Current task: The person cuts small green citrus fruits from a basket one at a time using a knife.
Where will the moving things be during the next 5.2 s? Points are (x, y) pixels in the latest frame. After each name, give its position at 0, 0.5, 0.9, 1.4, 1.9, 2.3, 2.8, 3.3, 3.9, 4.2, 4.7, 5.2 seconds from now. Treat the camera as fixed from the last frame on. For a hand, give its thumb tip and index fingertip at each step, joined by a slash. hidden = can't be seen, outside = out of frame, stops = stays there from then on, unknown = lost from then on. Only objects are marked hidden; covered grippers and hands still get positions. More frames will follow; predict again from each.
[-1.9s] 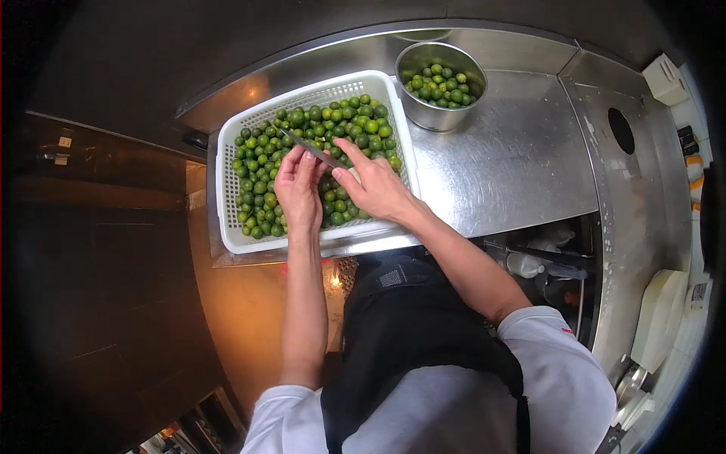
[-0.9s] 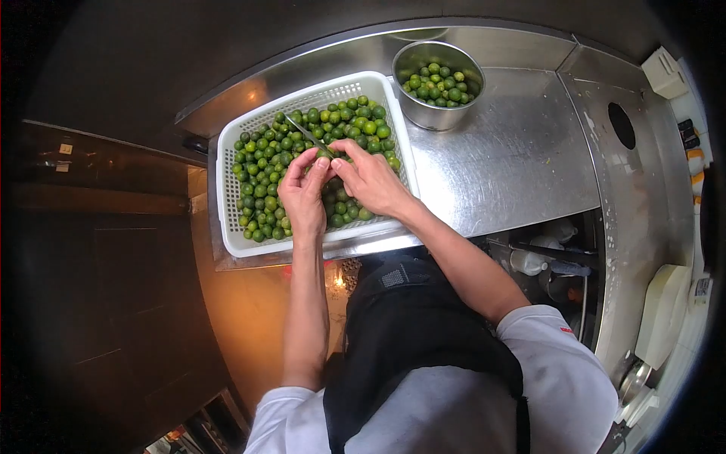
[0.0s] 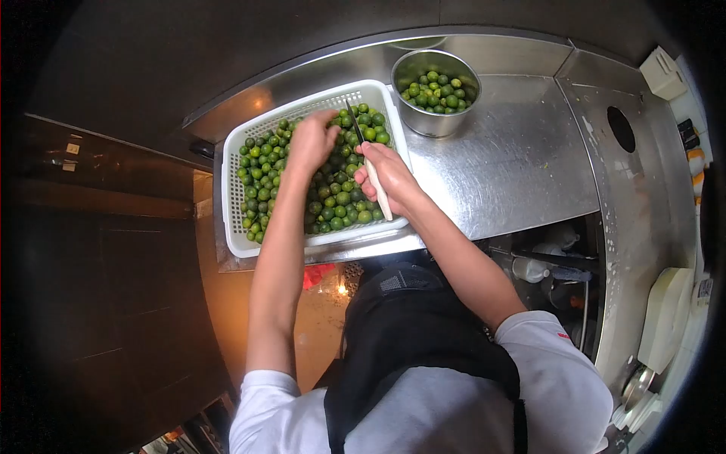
knife with white handle: (365, 157) (344, 157) (333, 171) (335, 166) (330, 175) (327, 174) (321, 160) (360, 160) (368, 157) (369, 157) (339, 162) (330, 172)
small green citrus fruit: hidden (327, 155) (316, 165) (313, 163) (306, 169) (308, 170) (322, 166) (273, 134) hidden hidden hidden hidden
left hand: (330, 125)/(329, 111) (326, 159)/(325, 144) (318, 168)/(317, 154) (314, 168)/(309, 153) (304, 167)/(303, 159) (308, 170)/(303, 160) (321, 175)/(312, 161) (289, 140)/(266, 128) (349, 145)/(349, 134) (349, 149)/(353, 134) (329, 172)/(325, 155) (323, 174)/(324, 160)
right hand: (366, 144)/(358, 153) (345, 163)/(346, 145) (336, 179)/(333, 156) (338, 172)/(347, 138) (333, 185)/(334, 155) (332, 182)/(335, 157) (333, 171)/(333, 166) (359, 147)/(352, 153) (369, 144)/(360, 150) (370, 143)/(359, 149) (342, 169)/(342, 151) (336, 178)/(336, 159)

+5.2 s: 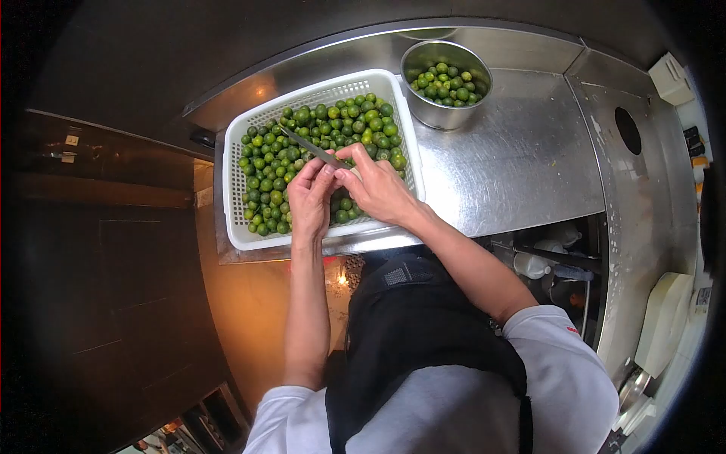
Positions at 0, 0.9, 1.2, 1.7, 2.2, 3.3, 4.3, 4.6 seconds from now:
knife with white handle: (337, 163) (339, 171) (338, 171) (332, 154) (367, 157) (349, 145) (358, 148) hidden
small green citrus fruit: (328, 163) (312, 165) (312, 165) (326, 158) (286, 67) hidden hidden hidden
small yellow-green citrus fruit: hidden hidden hidden hidden hidden (324, 142) (241, 288) (230, 312)
left hand: (329, 166)/(330, 151) (315, 164)/(312, 153) (313, 164)/(309, 154) (323, 166)/(316, 153) (280, 97)/(264, 80) (323, 150)/(319, 131) (257, 182)/(247, 172) (237, 314)/(230, 315)
right hand: (344, 171)/(344, 151) (339, 179)/(340, 150) (340, 176)/(340, 153) (341, 165)/(337, 149) (365, 142)/(359, 147) (354, 157)/(357, 144) (358, 158)/(368, 141) (348, 159)/(353, 142)

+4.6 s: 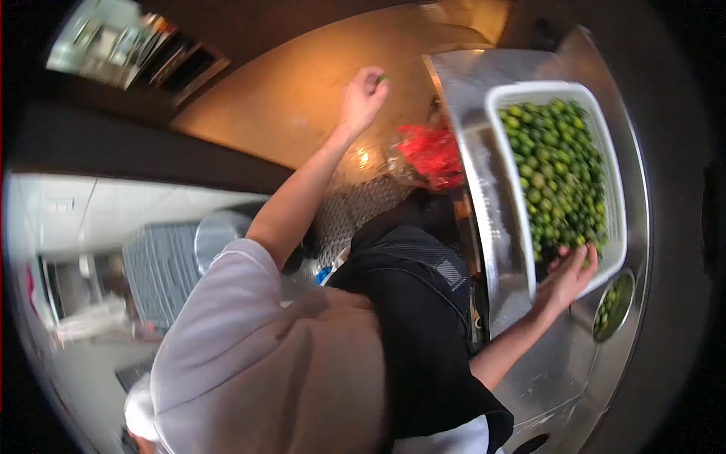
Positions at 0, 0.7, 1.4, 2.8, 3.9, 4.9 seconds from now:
knife with white handle: hidden hidden (598, 251) (582, 239) stops
small yellow-green citrus fruit: (380, 79) (486, 120) (592, 190) (588, 209) (585, 221) (587, 228)
left hand: (382, 89)/(374, 78) (371, 119)/(374, 113) (591, 186)/(600, 184) (586, 205)/(589, 200) (586, 215)/(590, 214) (584, 227)/(592, 217)
right hand: (584, 245)/(590, 243) (592, 246)/(598, 244) (594, 256)/(603, 254) (580, 245)/(592, 237) (581, 247)/(600, 237) (581, 248)/(598, 240)

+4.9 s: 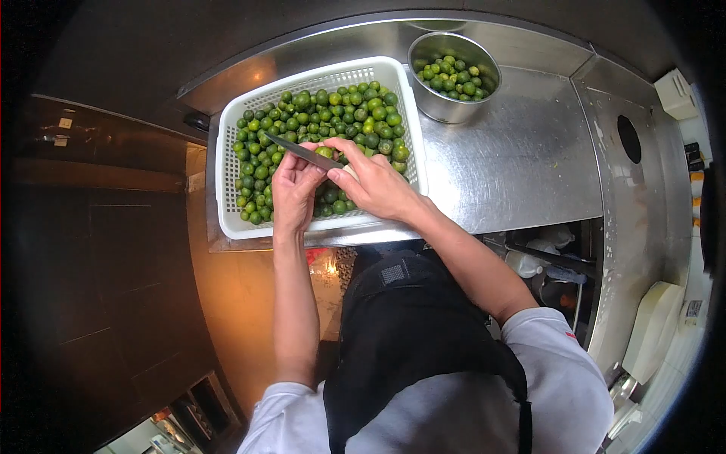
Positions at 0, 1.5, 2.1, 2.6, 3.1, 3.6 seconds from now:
knife with white handle: (334, 166) (334, 163) (327, 141) (372, 142) (378, 140) (369, 131)
small yellow-green citrus fruit: (323, 154) (310, 150) (325, 154) (311, 86) hidden hidden
left hand: (318, 164)/(314, 145) (310, 159)/(301, 146) (322, 162)/(316, 146) (310, 101)/(297, 80) (301, 143)/(304, 134) (322, 139)/(324, 120)
right hand: (335, 173)/(332, 142) (335, 168)/(335, 146) (341, 150)/(334, 151) (374, 126)/(364, 137) (379, 126)/(369, 134) (372, 129)/(366, 129)

